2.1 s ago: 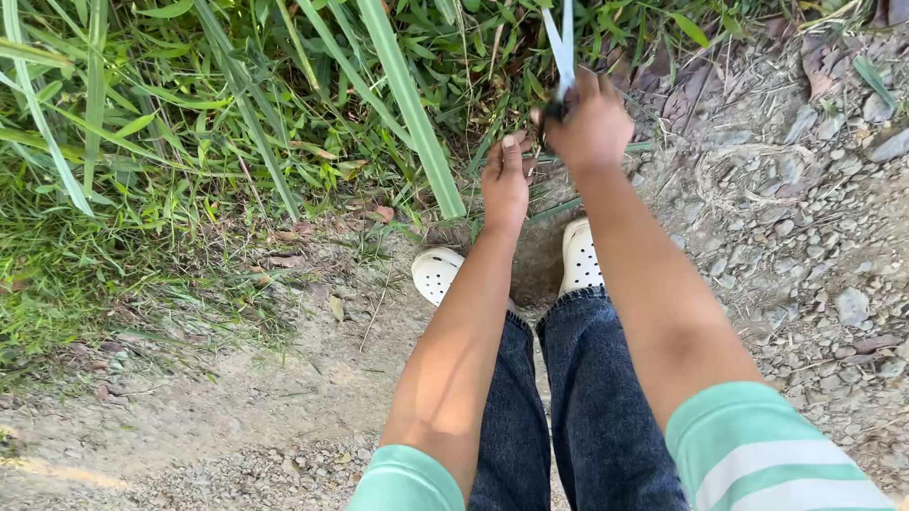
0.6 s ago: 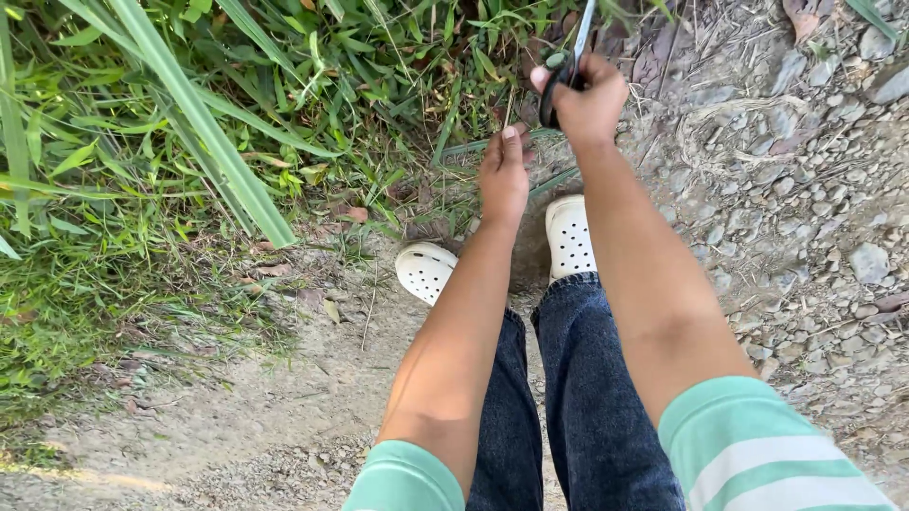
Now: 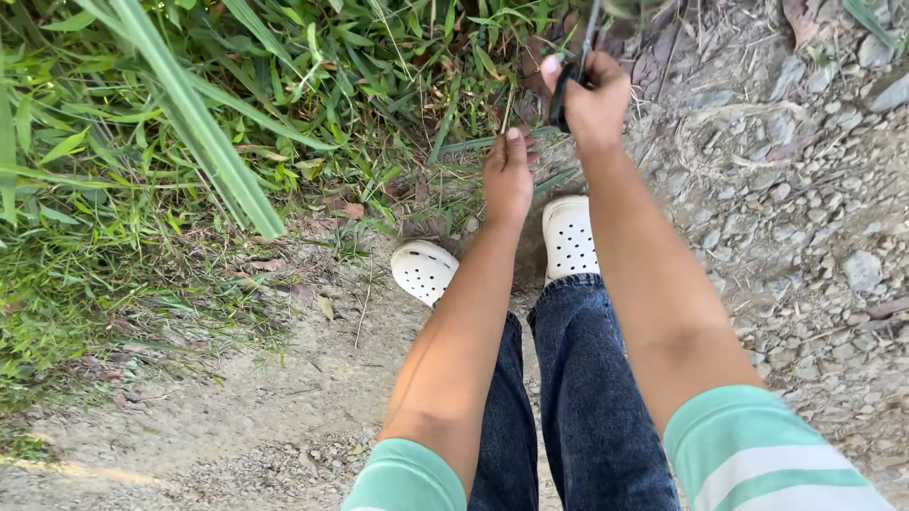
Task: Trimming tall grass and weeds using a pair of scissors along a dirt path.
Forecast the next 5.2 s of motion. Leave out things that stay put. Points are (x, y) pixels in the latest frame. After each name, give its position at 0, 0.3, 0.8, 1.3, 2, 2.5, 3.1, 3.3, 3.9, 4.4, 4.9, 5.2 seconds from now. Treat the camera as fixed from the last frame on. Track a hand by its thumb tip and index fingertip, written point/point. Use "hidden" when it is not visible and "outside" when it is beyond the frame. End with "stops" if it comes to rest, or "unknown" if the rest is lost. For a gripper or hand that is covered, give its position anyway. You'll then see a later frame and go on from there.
black-handled scissors: (581, 62) (588, 93) (635, 213) hidden hidden hidden outside outside outside outside outside outside
left hand: (514, 130)/(528, 130) (518, 134)/(534, 131) (504, 166)/(524, 150) (312, 503)/(439, 367) unknown
right hand: (548, 62)/(565, 71) (550, 105)/(566, 101) (618, 266)/(596, 223) outside unknown

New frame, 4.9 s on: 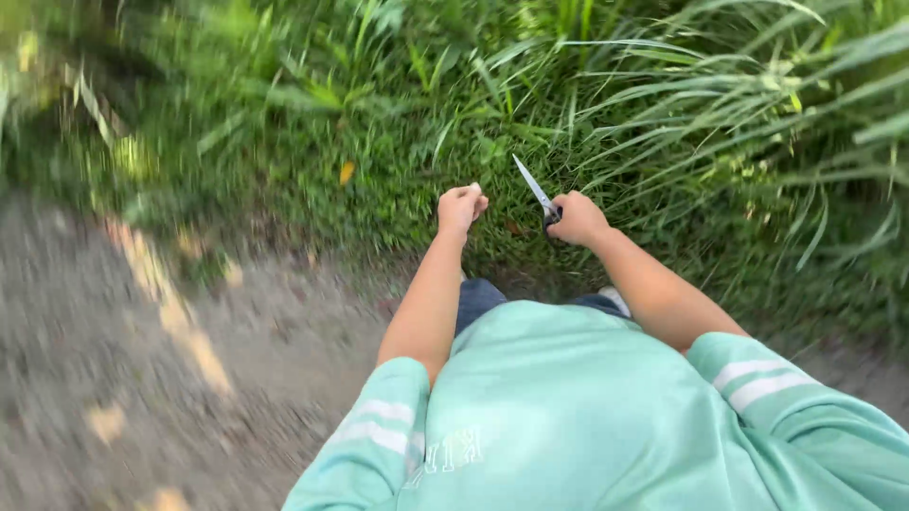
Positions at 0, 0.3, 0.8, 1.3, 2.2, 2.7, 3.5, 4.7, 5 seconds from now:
black-handled scissors: (547, 204) (517, 202) (514, 263) (468, 276) (472, 244) (489, 239) (482, 234) (478, 251) (466, 257)
left hand: (478, 184)/(481, 191) (472, 153)/(473, 148) (463, 195)/(467, 192) (443, 231)/(446, 228) (454, 230)/(456, 230) (462, 229)/(465, 230) (459, 233)/(461, 234) (451, 242)/(451, 242) (451, 246)/(453, 246)
right hand: (550, 232)/(554, 214) (506, 226)/(519, 210) (494, 276)/(511, 270) (446, 283)/(465, 283) (455, 243)/(469, 251) (474, 239)/(487, 245) (467, 232)/(476, 239) (465, 252)/(474, 256) (451, 257)/(460, 261)

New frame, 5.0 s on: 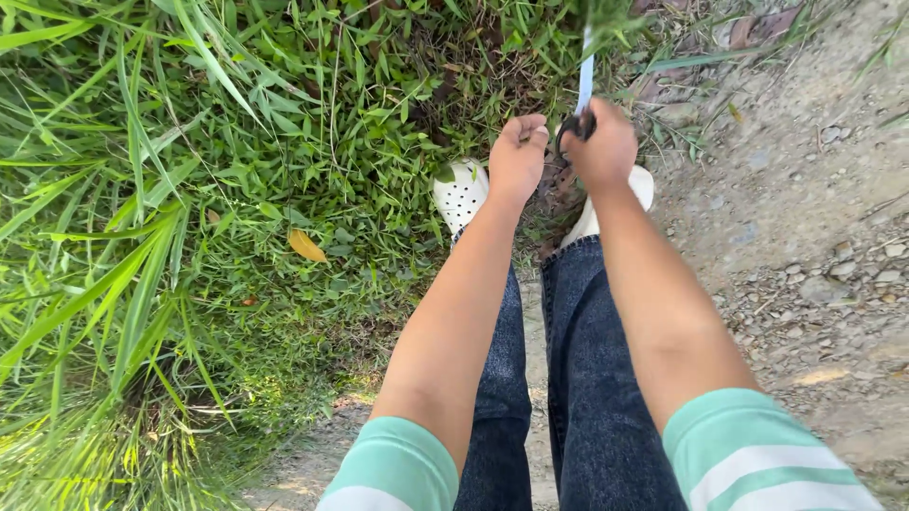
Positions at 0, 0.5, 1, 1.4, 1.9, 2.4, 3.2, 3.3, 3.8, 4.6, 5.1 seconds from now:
black-handled scissors: (584, 102) (565, 103) (563, 107) (559, 67) (605, 100) (619, 37) (598, 132) (606, 152) (653, 153) (616, 149) (629, 156)
left hand: (542, 129)/(541, 120) (533, 144)/(528, 132) (539, 136)/(535, 125) (535, 141)/(534, 131) (542, 140)/(536, 128) (560, 127)/(556, 120) (571, 42)/(561, 46) (584, 20)/(564, 34) (581, 20)/outside (538, 110)/(498, 41) (545, 46)/(552, 43)
right hand: (566, 137)/(587, 122) (549, 137)/(574, 120) (545, 142)/(566, 128) (547, 100)/(572, 82) (567, 124)/(598, 122) (596, 39)/(621, 40) (576, 163)/(595, 150) (573, 181)/(599, 174) (616, 178)/(633, 177) (577, 180)/(608, 174) (592, 181)/(619, 178)

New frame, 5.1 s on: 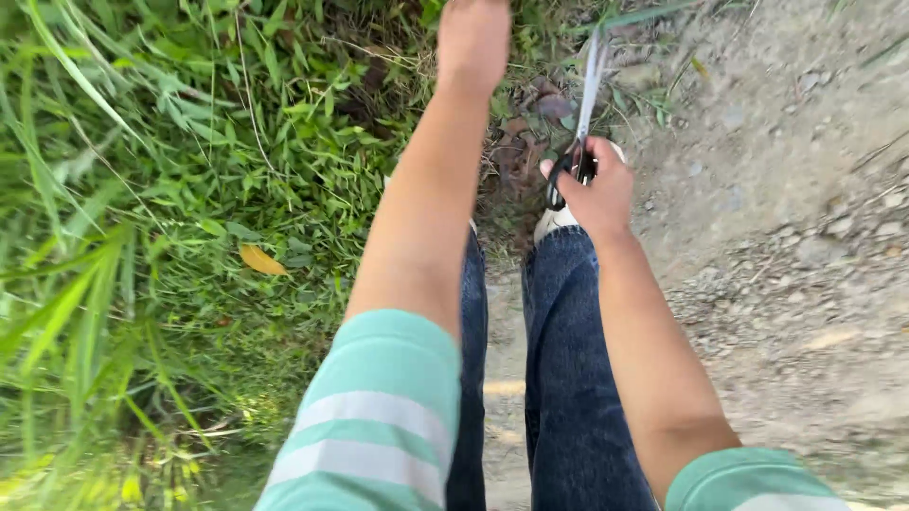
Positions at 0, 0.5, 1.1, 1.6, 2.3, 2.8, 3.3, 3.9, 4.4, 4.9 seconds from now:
black-handled scissors: (582, 136) (521, 113) (544, 164) (536, 185) (473, 111) (669, 206) hidden hidden hidden hidden
left hand: (483, 25)/(491, 22) (479, 63)/(476, 44) (467, 102)/(471, 83) (495, 86)/(495, 114) (474, 133)/(474, 133) (509, 177)/(515, 181) unknown
right hand: (546, 168)/(575, 161) (519, 154)/(544, 107) (536, 193)/(553, 169) (522, 219)/(546, 199) (509, 150)/(502, 124) (622, 244)/(684, 226) unknown

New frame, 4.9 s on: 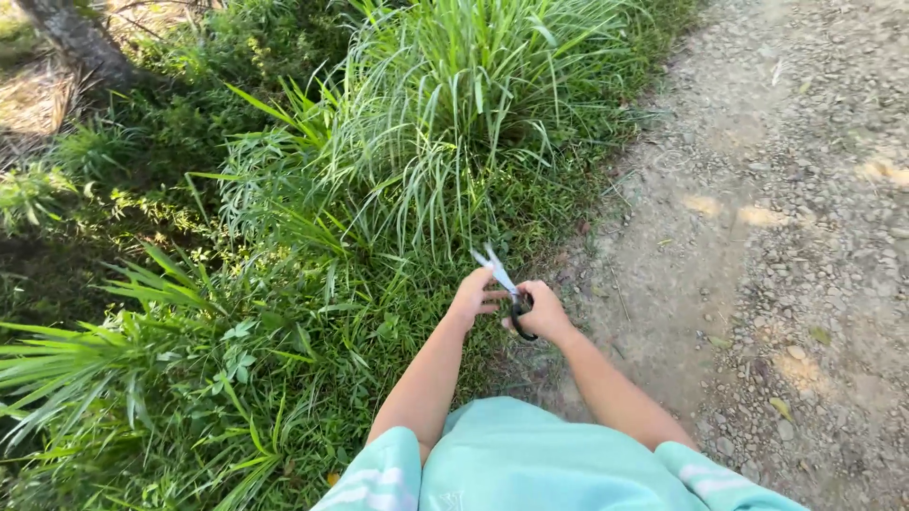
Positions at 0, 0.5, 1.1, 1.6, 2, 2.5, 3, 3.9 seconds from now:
black-handled scissors: (513, 291) (517, 304) (514, 311) (475, 342) (470, 355) (383, 462) (416, 447) (428, 430)
left hand: (498, 273)/(507, 277) (453, 259)/(461, 259) (498, 281)/(504, 279) (439, 314)/(448, 314) (390, 372)/(388, 372) (325, 494)/(324, 487) (339, 507)/(343, 501) (405, 460)/(407, 460)
right hand: (503, 325)/(516, 294) (520, 329)/(523, 301) (516, 344)/(518, 318) (493, 361)/(481, 342) (475, 381)/(476, 361) (388, 491)/(387, 456) (427, 470)/(425, 443) (427, 448)/(431, 427)

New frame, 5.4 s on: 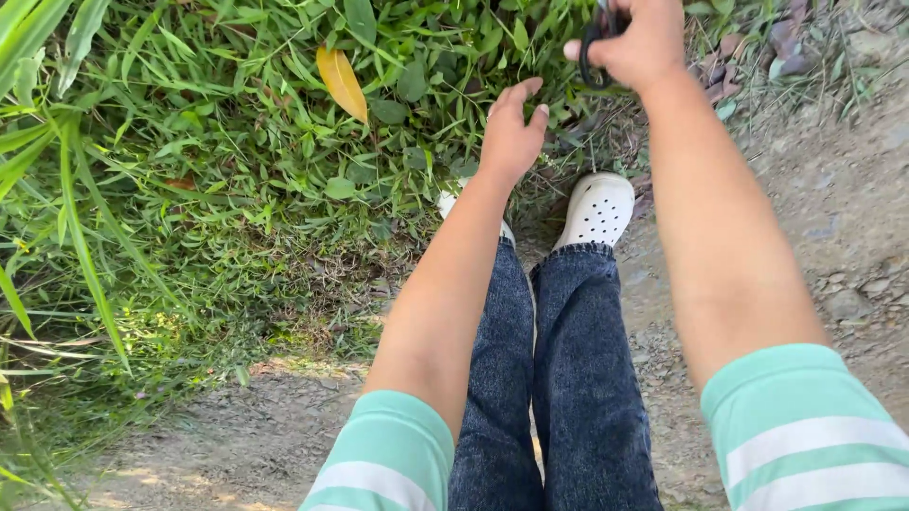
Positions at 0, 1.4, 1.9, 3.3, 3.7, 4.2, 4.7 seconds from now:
black-handled scissors: (599, 26) (601, 113) (585, 41) (561, 68) (663, 119) (623, 130) (619, 47)
left hand: (543, 109)/(537, 80) (525, 102)/(517, 74) (524, 96)/(520, 67) (519, 96)/(522, 94) (590, 120)/(571, 107) (558, 103)/(556, 70) (543, 110)/(533, 101)
right hand: (574, 56)/(610, 37) (563, 144)/(600, 131) (562, 73)/(604, 47) (556, 99)/(565, 72) (636, 157)/(661, 146) (589, 158)/(630, 151) (593, 81)/(630, 57)

